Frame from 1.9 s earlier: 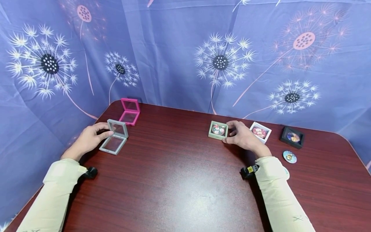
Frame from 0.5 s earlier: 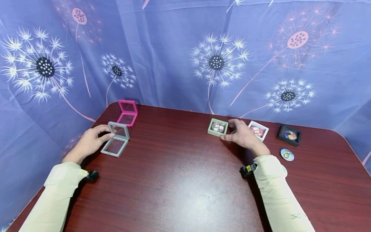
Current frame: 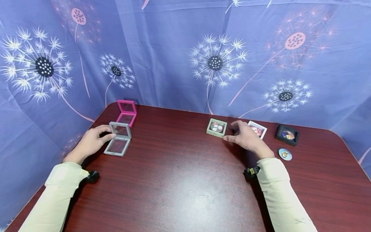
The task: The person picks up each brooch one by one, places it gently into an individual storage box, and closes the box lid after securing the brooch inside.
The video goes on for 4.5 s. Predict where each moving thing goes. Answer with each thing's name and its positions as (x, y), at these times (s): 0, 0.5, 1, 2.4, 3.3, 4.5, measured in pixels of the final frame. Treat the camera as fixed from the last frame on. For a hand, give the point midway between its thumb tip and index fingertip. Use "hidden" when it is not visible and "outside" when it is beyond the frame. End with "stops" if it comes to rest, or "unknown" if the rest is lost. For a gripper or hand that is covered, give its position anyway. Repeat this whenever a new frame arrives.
gray hinged display box: (119, 139) (122, 139) (125, 139) (133, 139) (139, 139) (148, 140)
left hand: (117, 135) (119, 135) (121, 136) (129, 136) (134, 136) (143, 138)
right hand: (229, 132) (233, 132) (236, 132) (253, 132) (268, 136) (276, 140)

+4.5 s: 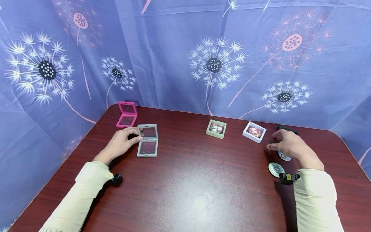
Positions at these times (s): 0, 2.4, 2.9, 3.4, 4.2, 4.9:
gray hinged display box: (148, 140) (171, 142) (177, 143) (183, 144) (194, 147) (194, 147)
left hand: (143, 138) (167, 139) (172, 139) (178, 141) (187, 143) (189, 146)
right hand: (275, 141) (285, 151) unknown

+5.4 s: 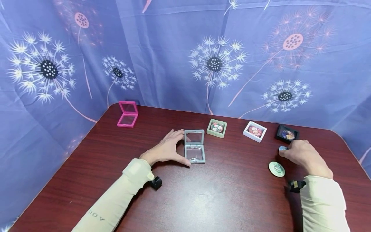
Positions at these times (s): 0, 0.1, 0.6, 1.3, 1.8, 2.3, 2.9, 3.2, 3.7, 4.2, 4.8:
round blue brooch: (283, 150) (284, 150) (283, 150) (277, 147) (272, 147) (266, 146) (262, 145) (259, 145) (252, 145) (245, 145) (237, 146)
right hand: (291, 154) (291, 154) (290, 153) (283, 151) (277, 151) (272, 150) (267, 150) (264, 149) (257, 149) (250, 148) (241, 147)

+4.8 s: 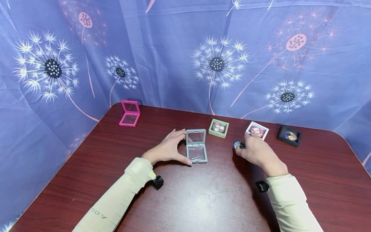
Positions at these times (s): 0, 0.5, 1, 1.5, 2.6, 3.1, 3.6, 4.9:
round blue brooch: (239, 146) (232, 147) (227, 147) (222, 147) (208, 149) (204, 150) (201, 151) (196, 151)
right hand: (243, 147) (236, 149) (230, 150) (225, 148) (211, 150) (207, 151) (203, 151) (199, 153)

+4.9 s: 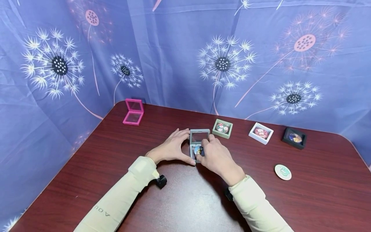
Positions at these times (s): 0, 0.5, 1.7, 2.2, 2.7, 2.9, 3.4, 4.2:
right hand: (203, 153) (202, 153) (208, 142) (207, 136) (209, 133) (209, 133) (210, 137) (210, 143)

